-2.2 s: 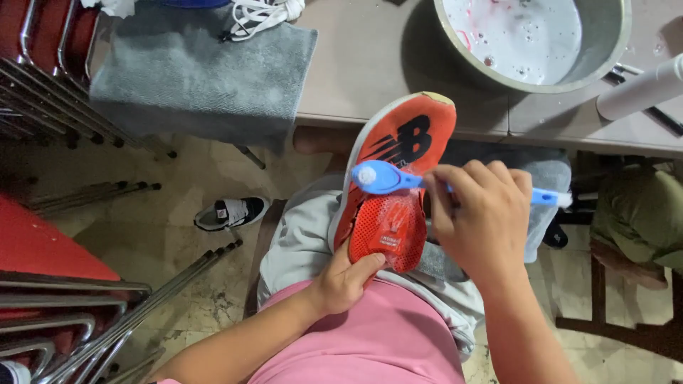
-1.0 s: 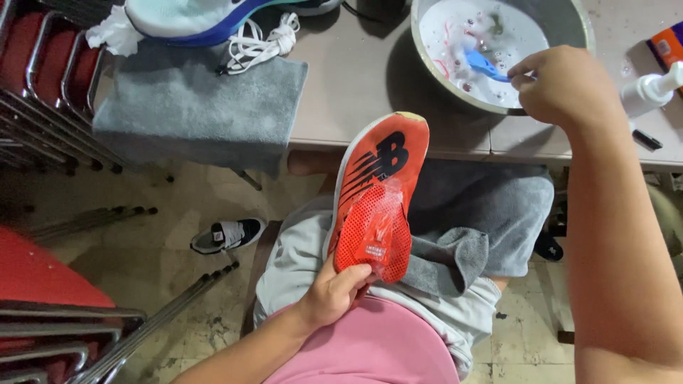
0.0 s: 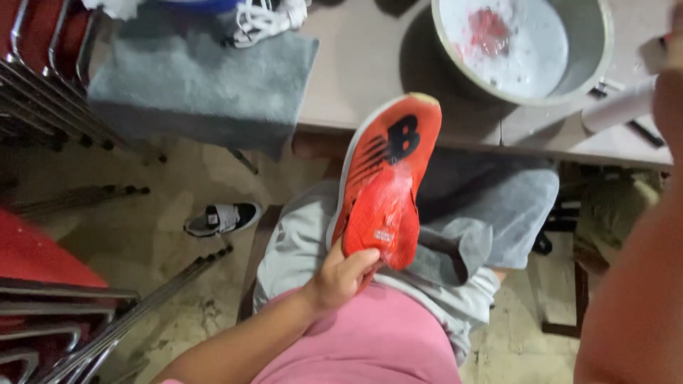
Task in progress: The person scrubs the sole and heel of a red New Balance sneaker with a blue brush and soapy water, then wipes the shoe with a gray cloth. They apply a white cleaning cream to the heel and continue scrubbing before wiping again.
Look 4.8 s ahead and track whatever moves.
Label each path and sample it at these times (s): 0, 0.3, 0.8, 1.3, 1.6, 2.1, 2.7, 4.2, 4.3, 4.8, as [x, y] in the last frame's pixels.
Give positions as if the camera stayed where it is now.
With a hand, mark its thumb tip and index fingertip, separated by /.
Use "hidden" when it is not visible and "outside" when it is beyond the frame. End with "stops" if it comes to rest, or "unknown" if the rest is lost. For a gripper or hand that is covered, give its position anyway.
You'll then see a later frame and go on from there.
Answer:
red New Balance sneaker: [386, 186] [388, 170] [388, 174] [392, 173] stops
blue scrub brush: [619, 30] [584, 44] [443, 190] [430, 204] [447, 189] [419, 221] [426, 213] [418, 226] [451, 191] [415, 221]
left hand: [377, 247]/[366, 260] [378, 246]/[363, 260] [379, 247]/[386, 240] [382, 255]/[392, 245] [385, 249]/[376, 255] [382, 254]/[373, 257] [382, 247]/[382, 247] [382, 253]/[388, 244] [386, 247]/[392, 225] [384, 252]/[386, 235]

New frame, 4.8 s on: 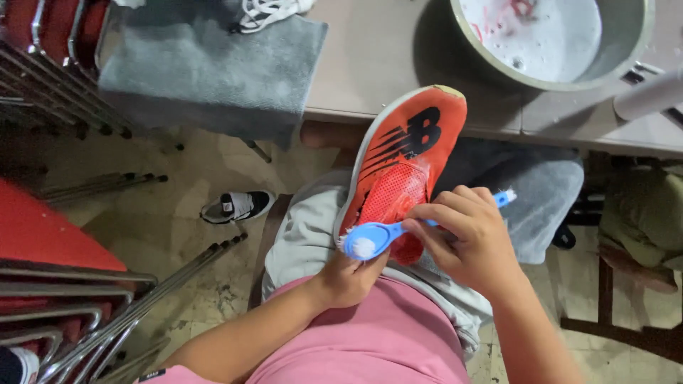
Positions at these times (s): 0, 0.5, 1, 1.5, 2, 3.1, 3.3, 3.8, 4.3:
red New Balance sneaker: [402, 173] [402, 192] [403, 176] [399, 179] [402, 177] [400, 176] [406, 170] [402, 176] [402, 174]
blue scrub brush: [420, 223] [465, 178] [424, 222] [460, 187] [432, 222] [459, 195] [437, 218] [464, 198] [432, 223]
left hand: [389, 253]/[393, 235] [393, 247]/[403, 225] [389, 251]/[394, 245] [392, 247]/[401, 226] [388, 248]/[395, 228] [392, 243]/[399, 221] stops
right hand: [417, 216]/[418, 213] [445, 182]/[449, 182] [416, 213]/[419, 210] [446, 187]/[450, 185] [426, 212]/[430, 208] [442, 200]/[445, 196] [429, 212]/[433, 209] [448, 199]/[452, 197] [424, 217]/[429, 214]

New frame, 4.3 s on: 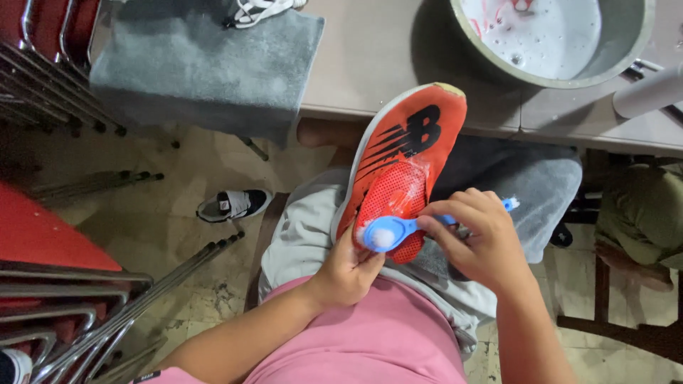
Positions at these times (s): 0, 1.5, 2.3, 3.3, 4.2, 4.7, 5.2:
blue scrub brush: [431, 222] [461, 209] [475, 208] [468, 208] [453, 223] [437, 234] [471, 204]
left hand: [388, 247]/[395, 221] [390, 243]/[399, 219] [385, 243]/[399, 217] [376, 227]/[388, 220] [378, 230]/[393, 228] [376, 223]/[393, 218] [374, 224]/[387, 220]
right hand: [423, 215]/[427, 212] [444, 205]/[449, 200] [455, 213]/[459, 214] [447, 210]/[450, 210] [434, 222]/[437, 221] [429, 223]/[430, 226] [454, 203]/[456, 203]

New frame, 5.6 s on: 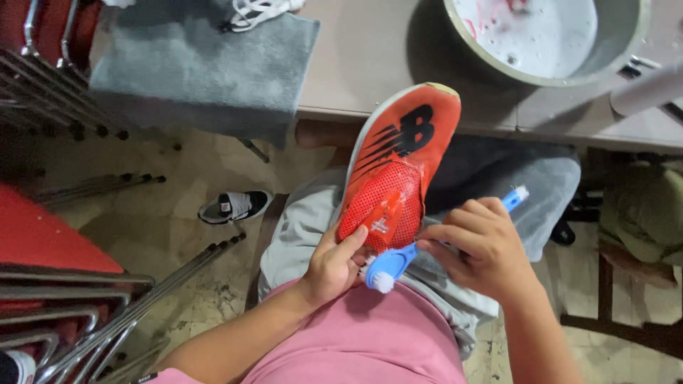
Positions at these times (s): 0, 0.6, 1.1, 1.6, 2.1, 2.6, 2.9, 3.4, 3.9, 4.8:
red New Balance sneaker: [396, 172] [399, 172] [401, 177] [404, 181] stops
blue scrub brush: [441, 238] [433, 212] [438, 207] [443, 193] [417, 222] [443, 208] [459, 210] [465, 195] [430, 222] [434, 217]
left hand: [364, 223]/[378, 215] [379, 238]/[385, 240] [385, 247]/[396, 227] [382, 246]/[387, 242] [383, 256]/[386, 225] [385, 247]/[390, 242] [387, 244]/[400, 226] [385, 244]/[393, 235] [385, 251]/[390, 248] [384, 247]/[398, 239]
right hand: [431, 234]/[432, 235] [424, 206]/[429, 204] [421, 201]/[427, 200] [420, 199]/[424, 198] [400, 219]/[405, 219] [428, 197]/[435, 200] [436, 199]/[446, 201] [439, 193]/[447, 196] [421, 215]/[424, 215] [419, 213]/[427, 212]

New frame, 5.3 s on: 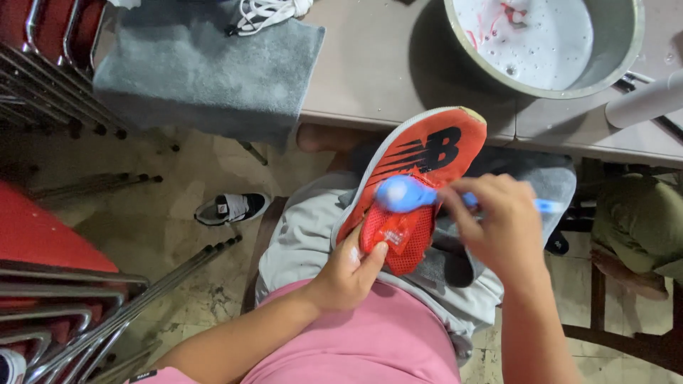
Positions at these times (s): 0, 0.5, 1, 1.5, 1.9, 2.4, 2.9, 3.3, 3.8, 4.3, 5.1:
blue scrub brush: [459, 198] [424, 230] [454, 199] [424, 230] [423, 232] [439, 219] [423, 227] [454, 202] [425, 220] [448, 209] [410, 244]
left hand: [384, 245]/[394, 242] [388, 253]/[385, 263] [383, 245]/[397, 235] [383, 255]/[386, 257] [384, 253]/[395, 246] [385, 246]/[389, 244] [387, 247]/[380, 254] [385, 244]/[396, 230] [382, 248]/[387, 242] [383, 242]/[392, 232] [386, 253]/[387, 239]
right hand: [433, 206]/[439, 205] [415, 225]/[417, 222] [431, 205]/[437, 204] [412, 226]/[417, 225] [413, 225]/[417, 222] [425, 214]/[429, 210] [413, 223]/[416, 222] [435, 206]/[439, 201] [417, 215]/[421, 212] [431, 209]/[433, 207] [405, 233]/[406, 230]

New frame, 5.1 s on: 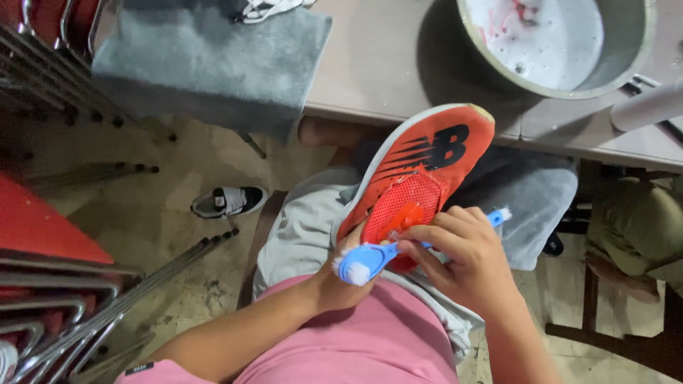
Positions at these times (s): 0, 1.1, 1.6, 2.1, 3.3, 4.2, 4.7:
blue scrub brush: [416, 244] [447, 211] [429, 224] [451, 208] [446, 208] [466, 201] [438, 228]
right hand: [412, 233]/[413, 230] [430, 211]/[434, 209] [418, 218]/[422, 215] [434, 204]/[438, 202] [428, 212]/[430, 210] [440, 206]/[443, 204] [436, 218]/[434, 220]

